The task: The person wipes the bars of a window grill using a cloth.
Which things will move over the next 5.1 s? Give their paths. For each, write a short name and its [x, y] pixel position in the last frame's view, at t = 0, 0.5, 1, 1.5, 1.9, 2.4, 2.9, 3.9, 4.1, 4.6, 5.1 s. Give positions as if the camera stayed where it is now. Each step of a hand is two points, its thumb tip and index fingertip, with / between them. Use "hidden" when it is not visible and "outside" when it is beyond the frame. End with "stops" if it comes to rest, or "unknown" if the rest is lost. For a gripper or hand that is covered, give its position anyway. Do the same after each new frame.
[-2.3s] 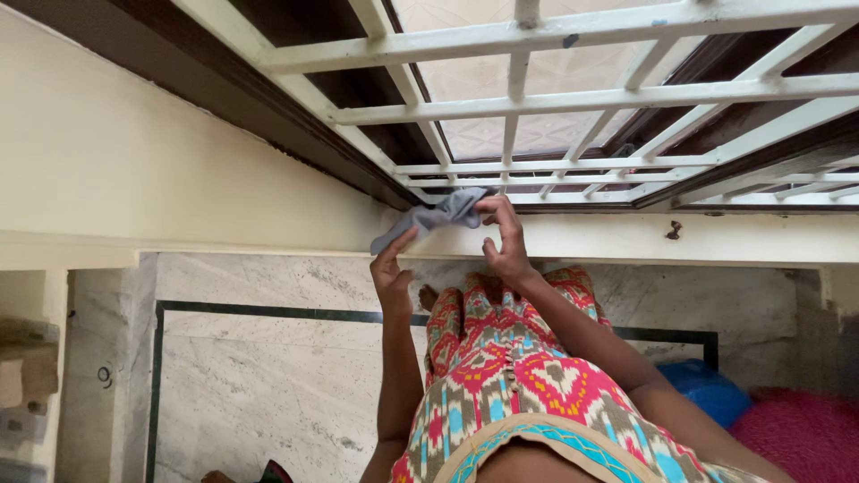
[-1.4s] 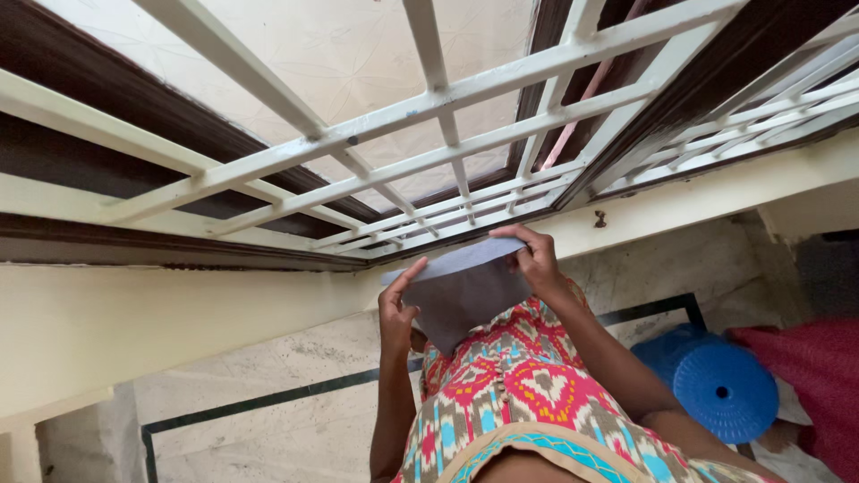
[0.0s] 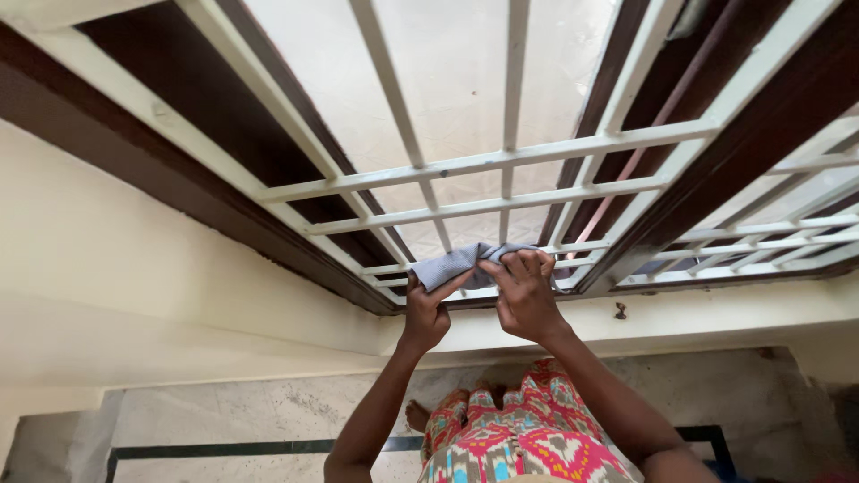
grey cloth: [472, 263] [394, 276] [392, 275] [405, 275] [441, 270] [504, 264] [511, 260] [513, 256] [513, 258] [496, 263] [461, 264]
left hand: [437, 305]/[471, 269] [359, 323]/[380, 280] [350, 329]/[380, 279] [359, 330]/[397, 281] [395, 320]/[439, 279] [469, 307]/[519, 270] [473, 302]/[520, 267] [477, 302]/[524, 270] [476, 304]/[524, 271] [455, 307]/[500, 272] [424, 304]/[461, 272]
right hand: [503, 294]/[483, 261] [415, 303]/[391, 273] [414, 306]/[389, 268] [427, 308]/[406, 271] [468, 299]/[446, 270] [539, 287]/[523, 258] [538, 284]/[525, 258] [536, 283]/[528, 257] [536, 282]/[529, 257] [518, 286]/[510, 260] [493, 298]/[474, 265]

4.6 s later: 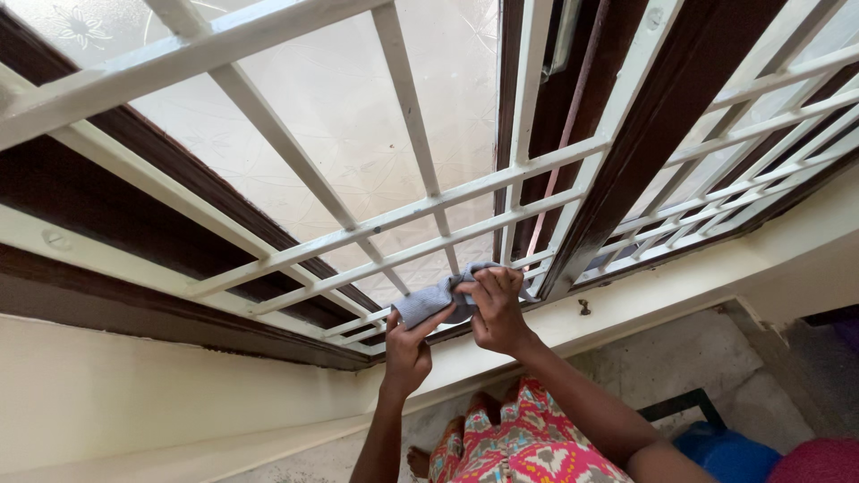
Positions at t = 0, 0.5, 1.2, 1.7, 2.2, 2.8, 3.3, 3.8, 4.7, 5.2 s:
grey cloth: [450, 295] [418, 303] [387, 321] [383, 323] [373, 318] [370, 326] [419, 306] [468, 293] stops
left hand: [421, 347]/[455, 304] [391, 350]/[419, 311] [359, 372]/[385, 329] [356, 373]/[385, 325] [342, 367]/[373, 322] [345, 378]/[375, 331] [391, 355]/[429, 309] [452, 336]/[485, 292] [460, 332]/[490, 297] [456, 333]/[488, 303]
right hand: [477, 311]/[462, 288] [456, 328]/[430, 301] [427, 334]/[394, 325] [429, 334]/[398, 325] [417, 332]/[382, 312] [414, 342]/[378, 321] [465, 318]/[434, 298] [508, 305]/[487, 285] stops

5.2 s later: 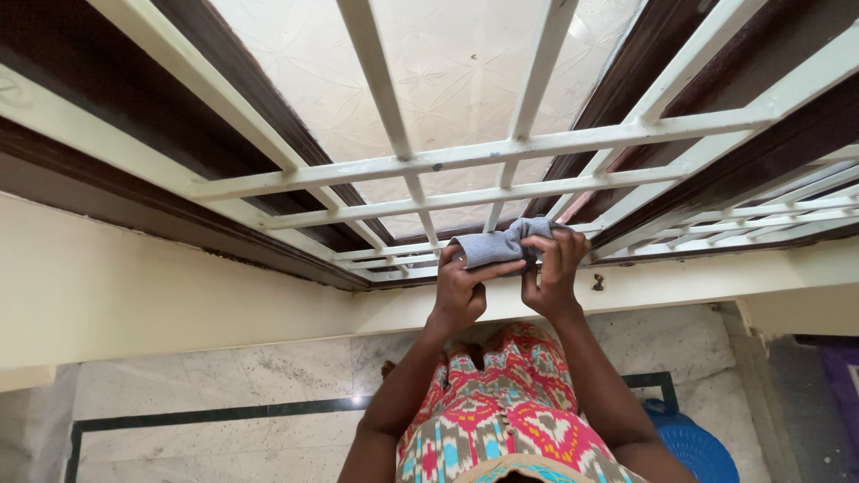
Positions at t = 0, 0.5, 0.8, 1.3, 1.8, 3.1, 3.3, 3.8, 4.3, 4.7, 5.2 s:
grey cloth: [507, 243] [503, 249] [505, 253] [501, 255] [454, 277] [426, 318] [428, 309] [449, 306] [448, 244] [442, 234] [451, 250]
left hand: [477, 282]/[524, 260] [424, 314]/[447, 280] [450, 321]/[468, 284] [469, 305]/[479, 277] [395, 297]/[396, 288] [416, 336]/[408, 324] [422, 337]/[414, 321] [394, 329]/[396, 316] [430, 279]/[419, 244] [440, 228]/[434, 193] [434, 240]/[430, 204]
right hand: [534, 265]/[529, 242] [529, 269]/[523, 246] [530, 271]/[526, 247] [528, 275]/[523, 251] [545, 292]/[541, 262] [460, 334]/[456, 277] [456, 335]/[453, 281] [515, 302]/[496, 279] [508, 254]/[509, 207] [476, 215]/[474, 182] [485, 232]/[467, 206]

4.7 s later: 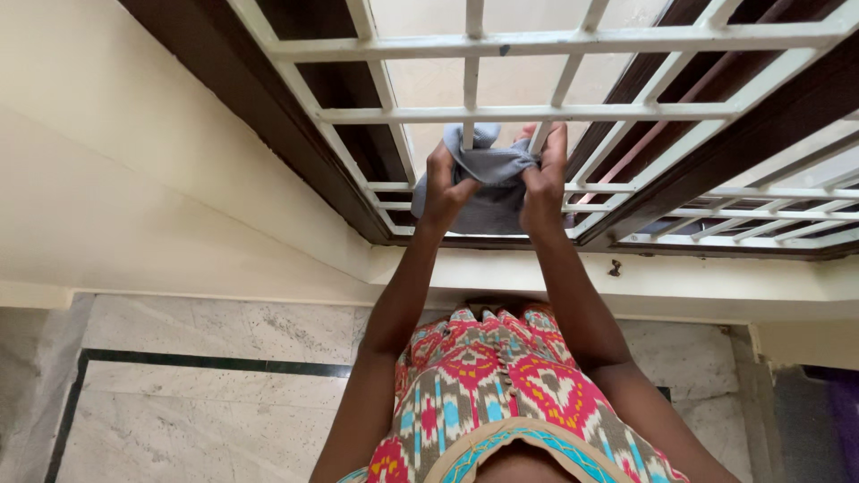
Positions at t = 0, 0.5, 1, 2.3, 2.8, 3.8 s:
left hand: [483, 177]/[483, 142] [476, 188]/[478, 152] [465, 195]/[469, 153] [468, 191]/[460, 143] [470, 199]/[468, 150] [455, 180]/[460, 146]
right hand: [522, 164]/[526, 131] [530, 179]/[517, 150] [514, 188]/[505, 165] [518, 198]/[510, 171] [518, 193]/[512, 166] [524, 186]/[516, 153]

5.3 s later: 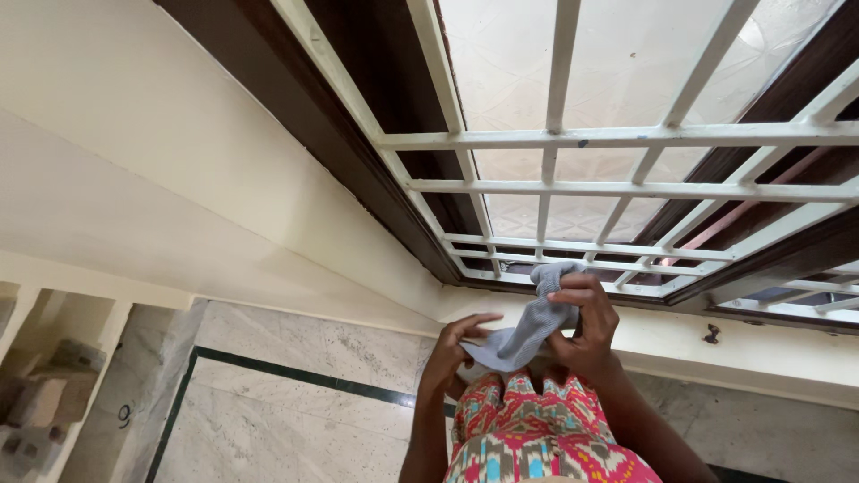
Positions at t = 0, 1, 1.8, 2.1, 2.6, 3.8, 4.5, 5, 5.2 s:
grey cloth: [530, 326] [545, 312] [519, 241] [521, 239] [523, 211] [659, 306] [660, 345] [605, 346] [601, 323]
left hand: [469, 357]/[494, 318] [520, 370]/[543, 343] [473, 292]/[446, 232] [497, 265]/[476, 210] [511, 222]/[482, 163] [588, 319]/[601, 267] [524, 347]/[547, 324] [558, 329]/[567, 328] [544, 307]/[555, 304]
right hand: [544, 307]/[554, 291] [554, 312]/[576, 310] [561, 260]/[592, 216] [547, 246]/[548, 210] [543, 215]/[555, 186] [672, 339]/[715, 293] [683, 341]/[685, 324] [659, 335]/[667, 328] [675, 332]/[678, 320]

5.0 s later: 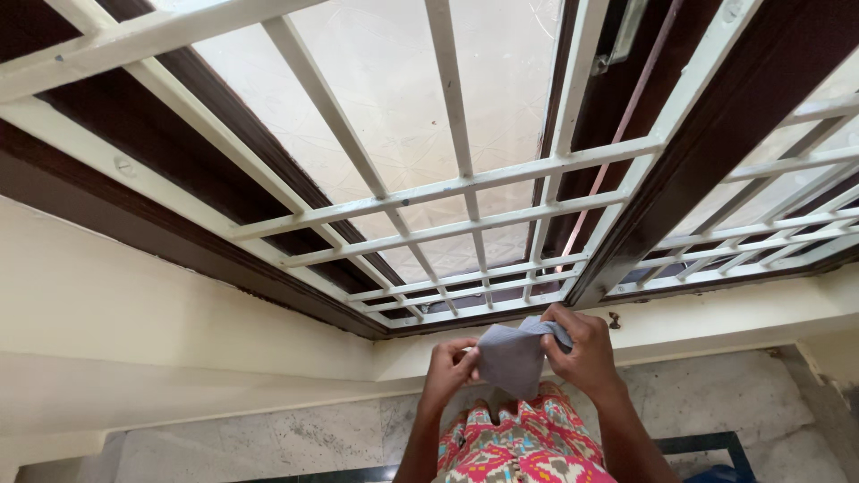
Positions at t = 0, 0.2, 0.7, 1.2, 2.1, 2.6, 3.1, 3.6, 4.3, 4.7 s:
grey cloth: [513, 356] [500, 337] [505, 273] [506, 243] [510, 252] [453, 270] [456, 244] [459, 263] [444, 315] [415, 285]
left hand: [477, 350]/[485, 346] [454, 334]/[464, 328] [470, 306]/[462, 246] [496, 258]/[493, 203] [485, 282]/[474, 229] [431, 336]/[379, 278] [452, 266]/[421, 217] [453, 276]/[441, 253] [422, 362]/[373, 306] [399, 327]/[358, 279]
right hand: [543, 334]/[547, 325] [553, 328]/[552, 317] [538, 285]/[557, 239] [525, 241]/[532, 199] [536, 270]/[551, 221] [513, 283]/[518, 233] [477, 249]/[489, 204] [468, 258]/[495, 221] [490, 332]/[481, 285] [455, 301]/[440, 256]

